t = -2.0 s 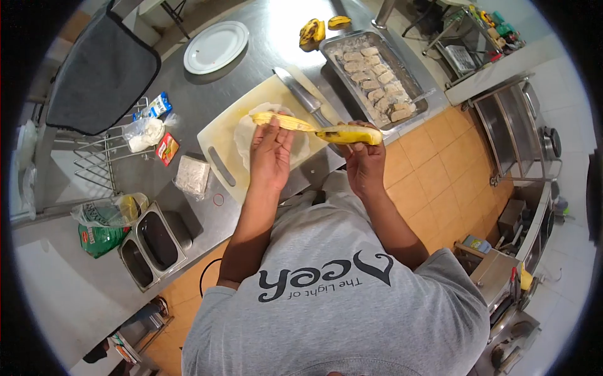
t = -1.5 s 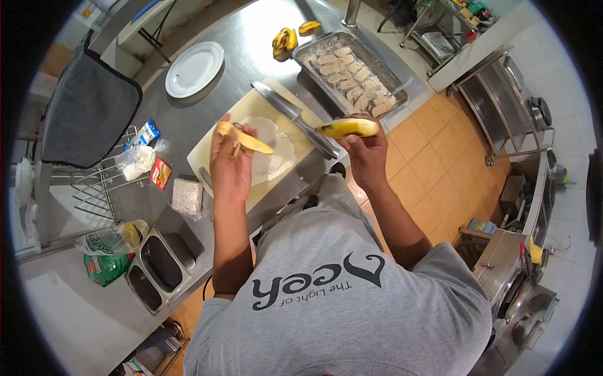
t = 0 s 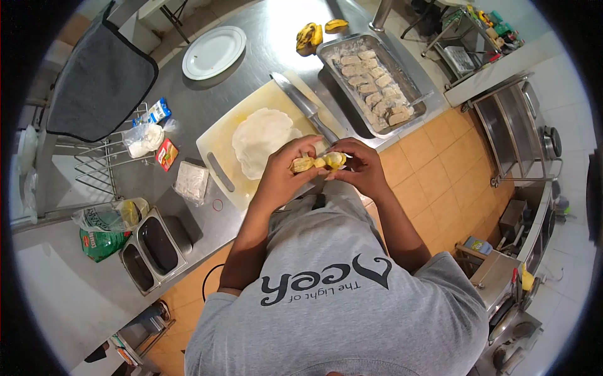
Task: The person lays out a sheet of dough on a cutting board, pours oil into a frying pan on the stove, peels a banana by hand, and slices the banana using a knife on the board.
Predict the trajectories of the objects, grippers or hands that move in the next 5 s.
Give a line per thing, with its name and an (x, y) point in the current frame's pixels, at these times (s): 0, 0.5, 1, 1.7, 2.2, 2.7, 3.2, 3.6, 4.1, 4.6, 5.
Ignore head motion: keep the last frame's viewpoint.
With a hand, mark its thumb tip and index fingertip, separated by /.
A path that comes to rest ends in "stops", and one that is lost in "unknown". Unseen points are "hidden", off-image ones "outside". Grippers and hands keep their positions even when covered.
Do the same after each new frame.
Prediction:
banana: (334, 160) (328, 139) (327, 135) (341, 152) (384, 191) (490, 245) (505, 265) (527, 238) (535, 207) (537, 192) (537, 159)
banana peel: (304, 164) (303, 147) (304, 144) (316, 159) (363, 190) (485, 240) (504, 256) (527, 226) (534, 199) (531, 177) (533, 146)
left hand: (317, 171)/(319, 151) (305, 145)/(308, 136) (304, 140)/(307, 131) (316, 164)/(317, 149) (374, 196)/(376, 186) (485, 243)/(488, 236) (504, 256)/(506, 257) (524, 232)/(530, 228) (535, 203)/(538, 201) (534, 178)/(536, 178) (534, 148)/(537, 147)
right hand: (330, 175)/(328, 150) (318, 156)/(320, 129) (316, 154)/(321, 120) (331, 165)/(337, 139) (381, 205)/(384, 181) (489, 249)/(491, 238) (506, 268)/(507, 260) (528, 243)/(528, 236) (537, 212)/(536, 206) (539, 193)/(537, 193) (537, 160)/(537, 157)

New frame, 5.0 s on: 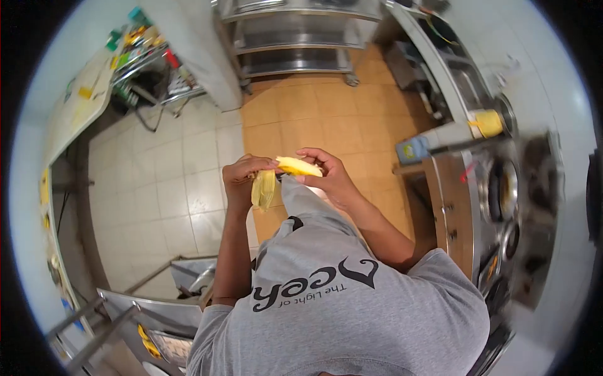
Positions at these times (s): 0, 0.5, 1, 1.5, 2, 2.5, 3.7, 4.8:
banana: (300, 166) (201, 123) (196, 105) (248, 181) (328, 247) (317, 322) outside outside
banana peel: (264, 187) (186, 138) (159, 161) (209, 220) (307, 294) (306, 348) outside outside
left hand: (272, 170)/(272, 164) (187, 131)/(185, 124) (160, 155)/(155, 150) (205, 201)/(211, 193) (306, 282)/(306, 275) (305, 345)/(304, 340) outside outside
right hand: (299, 178)/(297, 155) (203, 128)/(195, 131) (198, 97)/(192, 100) (254, 175)/(245, 172) (334, 244)/(321, 243) (318, 325)/(312, 320) outside outside

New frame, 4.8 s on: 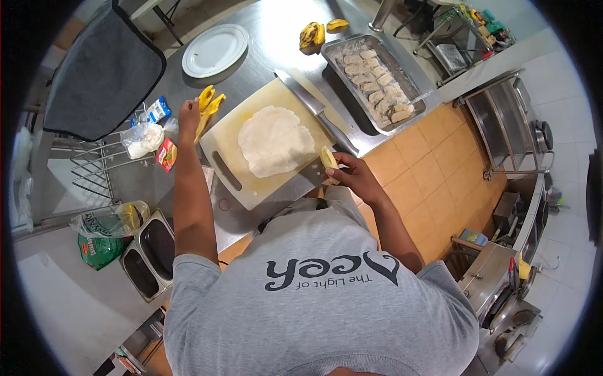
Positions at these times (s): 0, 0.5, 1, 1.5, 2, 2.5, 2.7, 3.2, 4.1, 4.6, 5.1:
banana: (330, 164) (333, 163) (342, 149) (355, 142) (305, 138) (295, 134) (297, 137) (302, 138) (292, 126) (283, 129) (284, 129)
round dough sheet: (275, 141) (275, 141) (275, 141) (272, 141) (265, 132) (263, 137) (262, 137) (262, 138) (263, 139) stops
left hand: (197, 97)/(198, 106) (191, 110)/(188, 110) (247, 130)/(238, 122) (243, 129)/(233, 128) (285, 165)/(274, 147) (287, 176)/(283, 164) (288, 176)/(285, 163) (288, 171)/(289, 158) (295, 169)/(295, 164) (299, 172)/(298, 166) (282, 179)/(279, 169)
right hand: (328, 172)/(324, 159) (333, 172)/(330, 157) (342, 156)/(340, 143) (357, 150)/(351, 137) (315, 152)/(301, 132) (303, 143)/(293, 127) (305, 145)/(294, 128) (308, 147)/(300, 128) (294, 140)/(292, 121) (285, 141)/(281, 126) (287, 143)/(280, 128)

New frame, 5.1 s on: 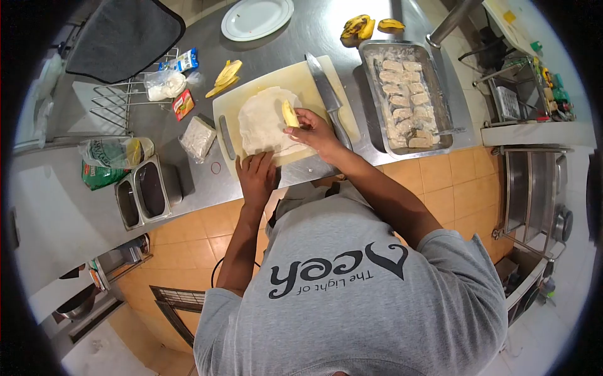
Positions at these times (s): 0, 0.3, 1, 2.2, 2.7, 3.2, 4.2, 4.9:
banana: (290, 116) (290, 117) (298, 112) (303, 124) (302, 110) (307, 105) stops
round dough sheet: (270, 122) (271, 122) (269, 123) (243, 117) stops
large steel knife: (330, 102) (330, 102) (330, 102) (330, 102) (333, 104) (343, 126) (346, 137) (345, 141)
left hand: (273, 164)/(272, 153) (265, 164)/(267, 157) (257, 156)/(253, 148) (297, 132)/(305, 113) (305, 117)/(302, 100) (309, 110)/(308, 96) stops
right hand: (288, 131)/(289, 113) (287, 133)/(288, 115) (293, 127)/(298, 108) (320, 140)/(326, 117) (331, 138)/(342, 121) (348, 173)/(360, 141) (368, 177)/(366, 146) (366, 182)/(364, 151)

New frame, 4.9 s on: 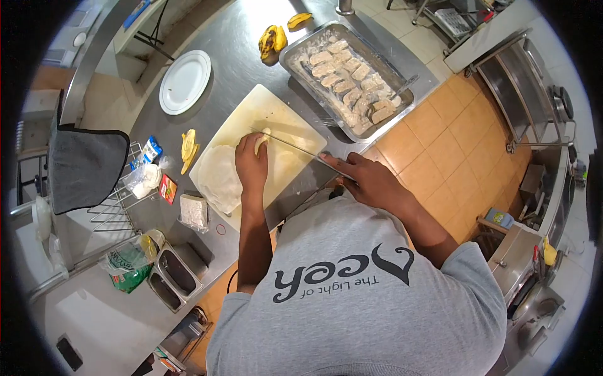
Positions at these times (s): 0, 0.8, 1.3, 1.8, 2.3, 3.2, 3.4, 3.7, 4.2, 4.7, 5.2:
banana: (262, 140) (260, 144) (264, 142) (263, 148) stops
large steel knife: (309, 154) (310, 152) (303, 155) (302, 139) (297, 145) (290, 146) (279, 150) (270, 158) (269, 165) stops
left hand: (264, 144)/(261, 135) (264, 154)/(250, 138) (268, 156)/(250, 144) (264, 166)/(260, 132) (277, 162)/(259, 133) (270, 163)/(253, 141) (262, 161)/(248, 143) (261, 162)/(252, 146) (264, 165)/(257, 147) stops
right hand: (344, 182)/(326, 157) (343, 183)/(327, 157) (343, 186)/(325, 159) (328, 170)/(323, 145) (319, 174)/(314, 149) (315, 179)/(306, 149) (308, 186)/(295, 156) (296, 199)/(285, 167) (292, 205)/(283, 177) stops

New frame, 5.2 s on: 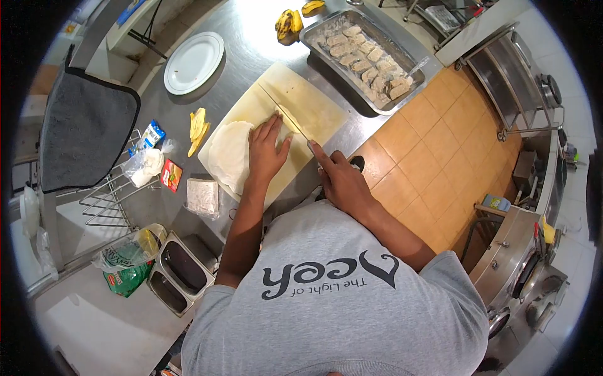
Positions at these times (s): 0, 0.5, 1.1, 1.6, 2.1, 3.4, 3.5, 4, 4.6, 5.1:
banana: (289, 120) (290, 121) (290, 122) (291, 119) (290, 117) (292, 119) (293, 121) (293, 121) (278, 133) (284, 126)
large steel knife: (299, 130) (300, 131) (299, 132) (297, 129) (297, 127) (298, 130) (297, 129) (310, 128) (290, 144) (300, 136)
left hand: (288, 138)/(281, 117) (290, 139)/(281, 117) (292, 142)/(281, 117) (292, 141)/(282, 118) (292, 142)/(282, 118) (280, 136)/(281, 118) (278, 134)/(278, 114) (272, 127)/(265, 116) (258, 120)/(277, 113) (274, 121)/(276, 114)
right hand: (324, 173)/(315, 142) (324, 173)/(315, 143) (323, 173)/(314, 142) (322, 174)/(313, 141) (324, 170)/(312, 139) (321, 170)/(312, 139) (322, 169)/(313, 139) (329, 163)/(324, 135) (322, 183)/(308, 151) (327, 179)/(319, 145)

